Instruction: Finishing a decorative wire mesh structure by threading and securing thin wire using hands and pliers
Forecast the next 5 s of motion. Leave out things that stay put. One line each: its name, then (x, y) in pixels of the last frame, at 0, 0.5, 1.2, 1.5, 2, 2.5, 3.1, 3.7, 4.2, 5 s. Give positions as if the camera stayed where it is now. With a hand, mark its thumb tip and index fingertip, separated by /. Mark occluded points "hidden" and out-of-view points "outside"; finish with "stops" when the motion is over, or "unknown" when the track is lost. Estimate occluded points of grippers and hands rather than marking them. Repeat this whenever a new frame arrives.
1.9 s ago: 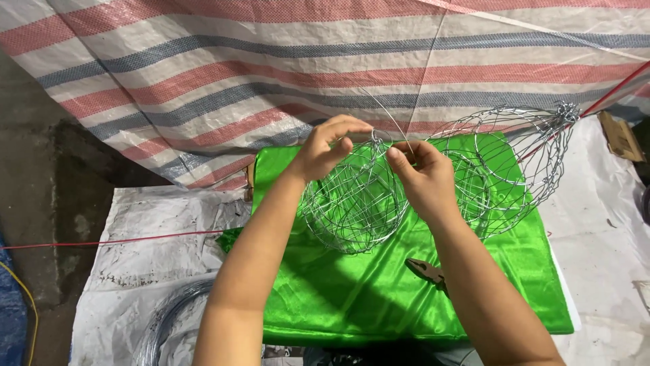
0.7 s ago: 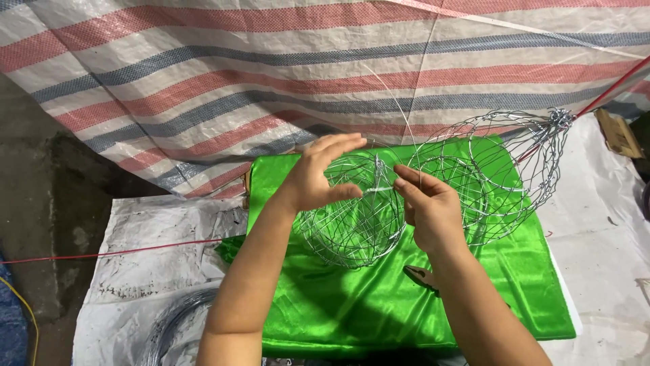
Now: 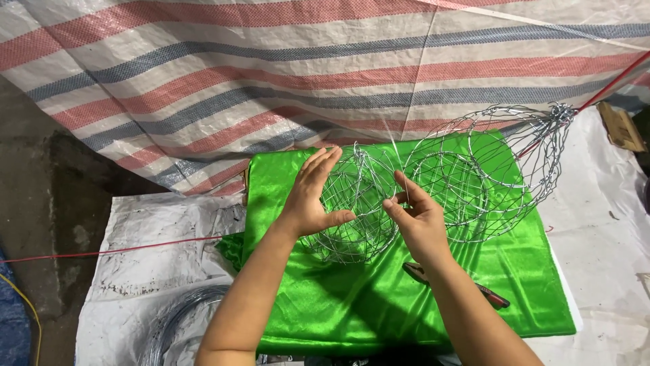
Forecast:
small wire cage with hook: (350, 206) (355, 204) (354, 210) (340, 221) (341, 223) (349, 231) (350, 244) stops
thin wire strand: (396, 153) (395, 137) (357, 126) (334, 155) (339, 168) (343, 159) (330, 166) (338, 151) (352, 150) (369, 154)
left hand: (357, 222)/(339, 153) (360, 219)/(341, 152) (348, 225)/(335, 157) (319, 210)/(314, 160) (328, 256)/(318, 173) (340, 250)/(320, 178) (335, 260)/(329, 179) (354, 259)/(333, 177) (348, 242)/(335, 179) (344, 244)/(331, 181)
right hand: (386, 205)/(399, 174) (392, 155)/(391, 137) (375, 164)/(378, 163) (366, 190)/(366, 189) (365, 198)/(369, 199) (354, 193)/(361, 191) (357, 210)/(363, 207) (361, 195)/(366, 196) (387, 191)/(391, 190) (390, 207)/(387, 203)

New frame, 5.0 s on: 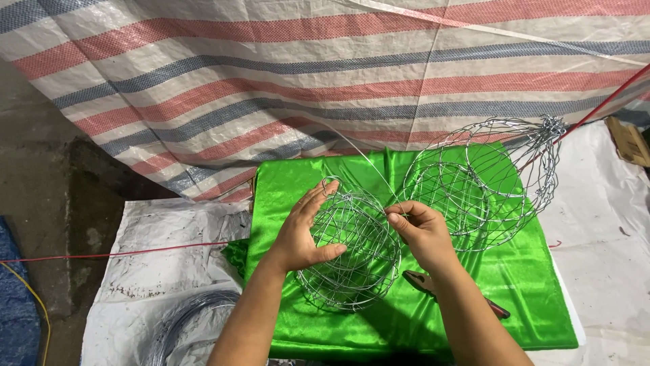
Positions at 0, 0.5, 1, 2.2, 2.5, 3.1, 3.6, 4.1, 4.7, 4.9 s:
thin wire strand: (370, 164) (376, 173) (367, 188) (366, 168) (325, 210) (319, 202) (308, 211) (306, 203) (322, 205) (354, 176)
left hand: (342, 249)/(332, 189) (345, 252)/(335, 190) (345, 258)/(338, 194) (346, 268)/(341, 198) (345, 269)/(341, 199) (353, 272)/(349, 202) (356, 268)/(343, 196) (359, 272)/(348, 199) (369, 261)/(351, 201) (368, 260)/(351, 199)
right hand: (390, 215)/(387, 212) (398, 220)/(394, 218) (389, 225)/(388, 222) (376, 224)/(377, 219) (373, 224)/(374, 222) (370, 215)/(364, 210) (371, 207)/(364, 209) (371, 203)/(364, 207) (375, 198)/(369, 200) (404, 187)/(393, 180)

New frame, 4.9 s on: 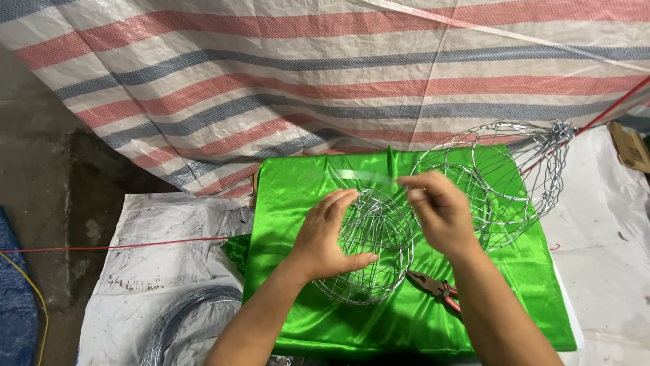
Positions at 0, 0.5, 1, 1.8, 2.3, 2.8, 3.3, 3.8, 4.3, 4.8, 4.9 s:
small wire cage with hook: (364, 247) (363, 247) (356, 244) (337, 214) (344, 209) (345, 210) (346, 209) (346, 209) (346, 209) (345, 200) (346, 199)
thin wire strand: (361, 176) (413, 180) (391, 213) (372, 126) (387, 205) (387, 200) (431, 189) (422, 278) outside (427, 348) (427, 352)
left hand: (372, 260)/(356, 198) (335, 235)/(346, 192) (322, 238)/(321, 211) (343, 221)/(339, 211) (359, 186)/(349, 187) (373, 228)/(343, 198) (371, 259)/(351, 225) (384, 299)/(386, 300) (368, 280)/(365, 265) (354, 267)/(352, 262) (357, 262)/(356, 259)
right hand: (410, 188)/(400, 181) (423, 248)/(414, 246) (390, 275)/(390, 267) (381, 163)/(382, 163) (387, 256)/(390, 250) (385, 246)/(390, 236) (428, 258)/(411, 246) (387, 316)/(381, 302) (394, 291)/(392, 284) (379, 297)/(374, 287) (377, 293)/(372, 283)

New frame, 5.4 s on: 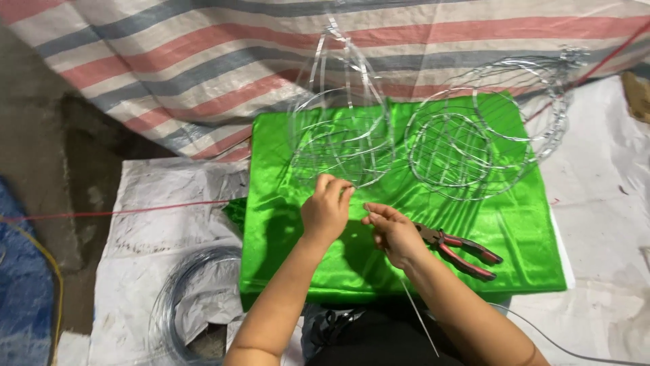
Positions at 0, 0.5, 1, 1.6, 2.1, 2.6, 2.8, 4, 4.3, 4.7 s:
small wire cage with hook: (340, 122) (339, 123) (338, 122) (340, 125) (344, 126) (347, 128) (345, 128) (349, 135) stops
thin wire strand: (404, 287) (403, 289) (396, 284) (410, 275) (415, 250) (391, 284) (413, 254) hidden hidden hidden
left hand: (351, 191)/(349, 188) (361, 196)/(356, 188) (362, 199)/(356, 187) (359, 201)/(360, 189) (365, 203)/(366, 193) (363, 192)/(364, 195) (359, 191)/(363, 193) (366, 202)/(366, 202) (370, 203)/(369, 207) (370, 204)/(369, 207)
right hand: (371, 216)/(366, 207) (364, 211)/(361, 204) (363, 212)/(361, 205) (365, 211)/(361, 212) (378, 212)/(369, 211) (368, 232)/(367, 207) (367, 218)/(365, 209) (366, 193)/(367, 198) (367, 195)/(368, 199) (365, 192)/(368, 193)

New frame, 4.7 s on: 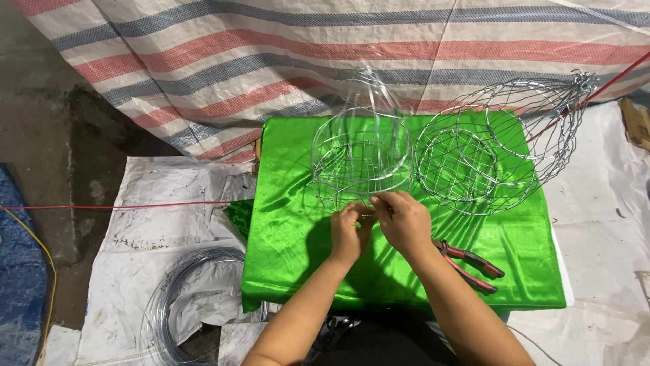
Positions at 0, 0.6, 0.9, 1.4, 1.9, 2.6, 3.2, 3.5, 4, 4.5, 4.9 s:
small wire cage with hook: (363, 147) (362, 153) (360, 162) stops
thin wire strand: hidden (393, 175) (390, 154) (389, 150) (388, 150) hidden hidden hidden hidden hidden hidden
left hand: (378, 212)/(377, 214) (379, 218)/(379, 211) (353, 246)/(357, 235) (370, 150)/(371, 135) (366, 148)/(366, 148) (377, 165)/(364, 154) (375, 164)/(365, 155) (372, 159)/(363, 157) stops
right hand: (374, 200)/(377, 201) (379, 192)/(384, 198) (382, 192)/(383, 190) (382, 194)/(381, 191) (373, 166)/(374, 163) (379, 143)/(381, 143) (378, 142)/(380, 132) (377, 140)/(377, 132) (370, 144)/(368, 134) (381, 163)/(366, 134) (380, 152)/(365, 137)

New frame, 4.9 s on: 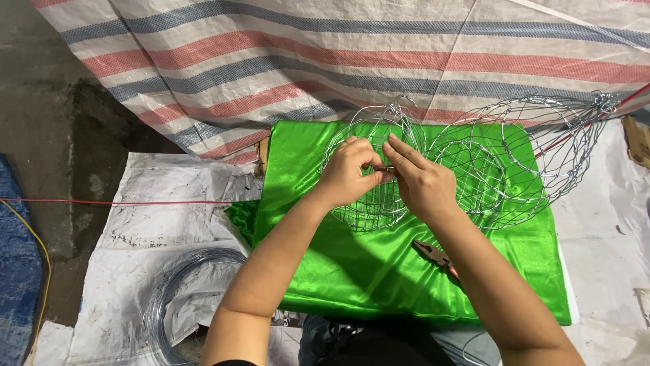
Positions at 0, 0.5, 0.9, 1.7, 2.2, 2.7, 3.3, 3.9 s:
thin wire strand: hidden hidden (411, 165) (400, 204) hidden hidden hidden hidden
left hand: (388, 173)/(378, 172) (390, 170)/(380, 170) (391, 172)/(381, 171) (393, 172)/(384, 170) (392, 174)/(382, 171) (389, 175)/(383, 168) (383, 166)/(389, 150) (391, 180)/(379, 99)
right hand: (397, 163)/(383, 147) (393, 170)/(392, 151) (390, 185)/(387, 157) (406, 195)/(398, 189) (386, 178)/(392, 169) (393, 160)/(399, 167) (396, 148)/(401, 155) (406, 164)/(429, 130)

